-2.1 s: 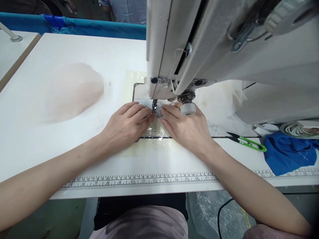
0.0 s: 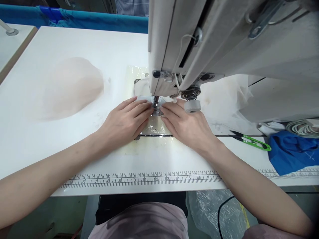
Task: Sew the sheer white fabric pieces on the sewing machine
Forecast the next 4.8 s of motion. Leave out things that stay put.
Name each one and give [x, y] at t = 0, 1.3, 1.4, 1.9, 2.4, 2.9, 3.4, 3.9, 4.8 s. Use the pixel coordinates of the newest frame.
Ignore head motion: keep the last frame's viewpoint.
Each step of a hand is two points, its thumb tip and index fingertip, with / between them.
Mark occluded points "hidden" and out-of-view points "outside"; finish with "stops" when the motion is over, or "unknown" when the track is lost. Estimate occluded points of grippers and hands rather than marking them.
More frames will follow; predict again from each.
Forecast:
sheer white fabric piece: [152, 103] [152, 104] [152, 103] [152, 103] [152, 103] [153, 103] [153, 103] [153, 104] [153, 110]
left hand: [149, 119]/[156, 110] [149, 119]/[155, 107] [148, 118]/[154, 107] [149, 118]/[154, 108] [149, 119]/[155, 109] [149, 119]/[156, 110] [148, 118]/[154, 109] [149, 118]/[154, 109] [148, 121]/[155, 116]
right hand: [165, 115]/[161, 112] [163, 116]/[160, 111] [162, 118]/[160, 110] [162, 118]/[158, 113] [160, 119]/[157, 109] [163, 118]/[160, 112] [165, 116]/[161, 112] [165, 117]/[162, 114] [168, 120]/[157, 118]

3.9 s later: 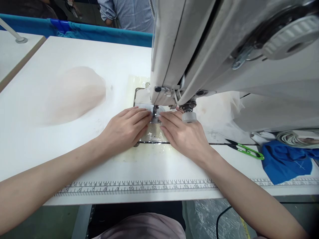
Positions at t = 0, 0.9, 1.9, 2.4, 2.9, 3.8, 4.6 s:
sheer white fabric piece: [153, 112] [152, 117] [154, 117] [151, 129] [153, 132] [153, 133] [152, 135]
left hand: [148, 125]/[154, 117] [148, 128]/[154, 124] [148, 131]/[154, 122] [148, 136]/[153, 132] [152, 137]/[152, 145] [155, 143]/[155, 145] [155, 142]/[151, 145]
right hand: [163, 125]/[160, 121] [167, 128]/[156, 125] [167, 125]/[161, 121] [158, 137]/[155, 140] [158, 131]/[156, 141] [153, 130]/[157, 137] [151, 147]/[154, 139]

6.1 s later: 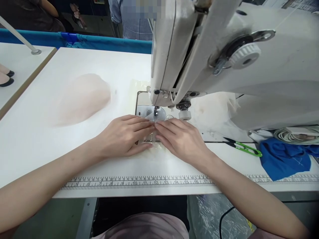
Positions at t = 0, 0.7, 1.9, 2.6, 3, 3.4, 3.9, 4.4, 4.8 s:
sheer white fabric piece: [154, 130] [154, 121] [154, 114] [154, 113] [153, 112] stops
left hand: [152, 143]/[157, 129] [152, 136]/[157, 127] [150, 131]/[155, 119] [150, 131]/[155, 117] stops
right hand: [159, 134]/[156, 126] [169, 127]/[158, 123] [171, 124]/[160, 121] [171, 124]/[159, 120] [172, 125]/[160, 118] [171, 124]/[159, 118] [173, 123]/[161, 119] [177, 122]/[163, 118] [177, 122]/[163, 118]

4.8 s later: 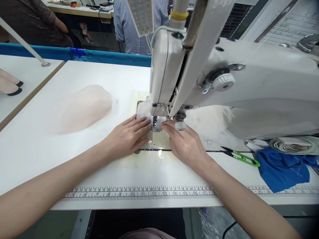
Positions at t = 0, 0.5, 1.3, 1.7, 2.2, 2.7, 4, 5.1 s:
sheer white fabric piece: [152, 119] [152, 119] [152, 119] [152, 120] [152, 119] [151, 120] [143, 128] [117, 233]
left hand: [149, 139]/[153, 124] [149, 139]/[154, 124] [149, 139]/[154, 124] [149, 139]/[154, 124] [149, 139]/[153, 123] [150, 139]/[152, 121] [135, 130]/[135, 135] [131, 200]/[129, 218]
right hand: [174, 131]/[161, 127] [175, 131]/[161, 126] [171, 134]/[158, 127] [172, 133]/[159, 128] [171, 133]/[159, 127] [171, 132]/[159, 126] [188, 134]/[179, 130] [252, 164]/[240, 147]

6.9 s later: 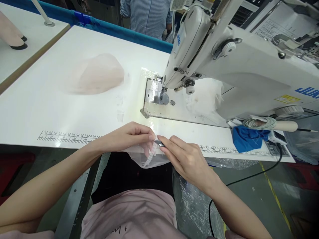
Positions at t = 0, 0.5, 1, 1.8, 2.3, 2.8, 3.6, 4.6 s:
green thread snips: [167, 148] [171, 146] [171, 145] [172, 147] [170, 147] [170, 147] [170, 147] [177, 148]
right hand: [163, 150]/[158, 136] [166, 147]/[161, 132] [165, 147]/[160, 132] [166, 146]/[158, 135] [165, 148]/[158, 134] [165, 148]/[159, 134] [164, 148]/[159, 134] [171, 147]/[165, 132]

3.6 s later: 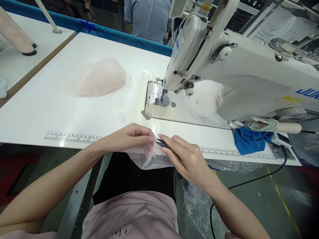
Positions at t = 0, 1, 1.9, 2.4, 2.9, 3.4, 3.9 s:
green thread snips: [169, 147] [177, 148] [189, 135] [172, 146] [176, 144] [173, 148] [173, 148]
right hand: [165, 149]/[159, 135] [171, 148]/[165, 133] [174, 130]/[175, 131] [162, 145]/[154, 136] [165, 143]/[160, 130] [165, 147]/[159, 135] [164, 149]/[159, 136]

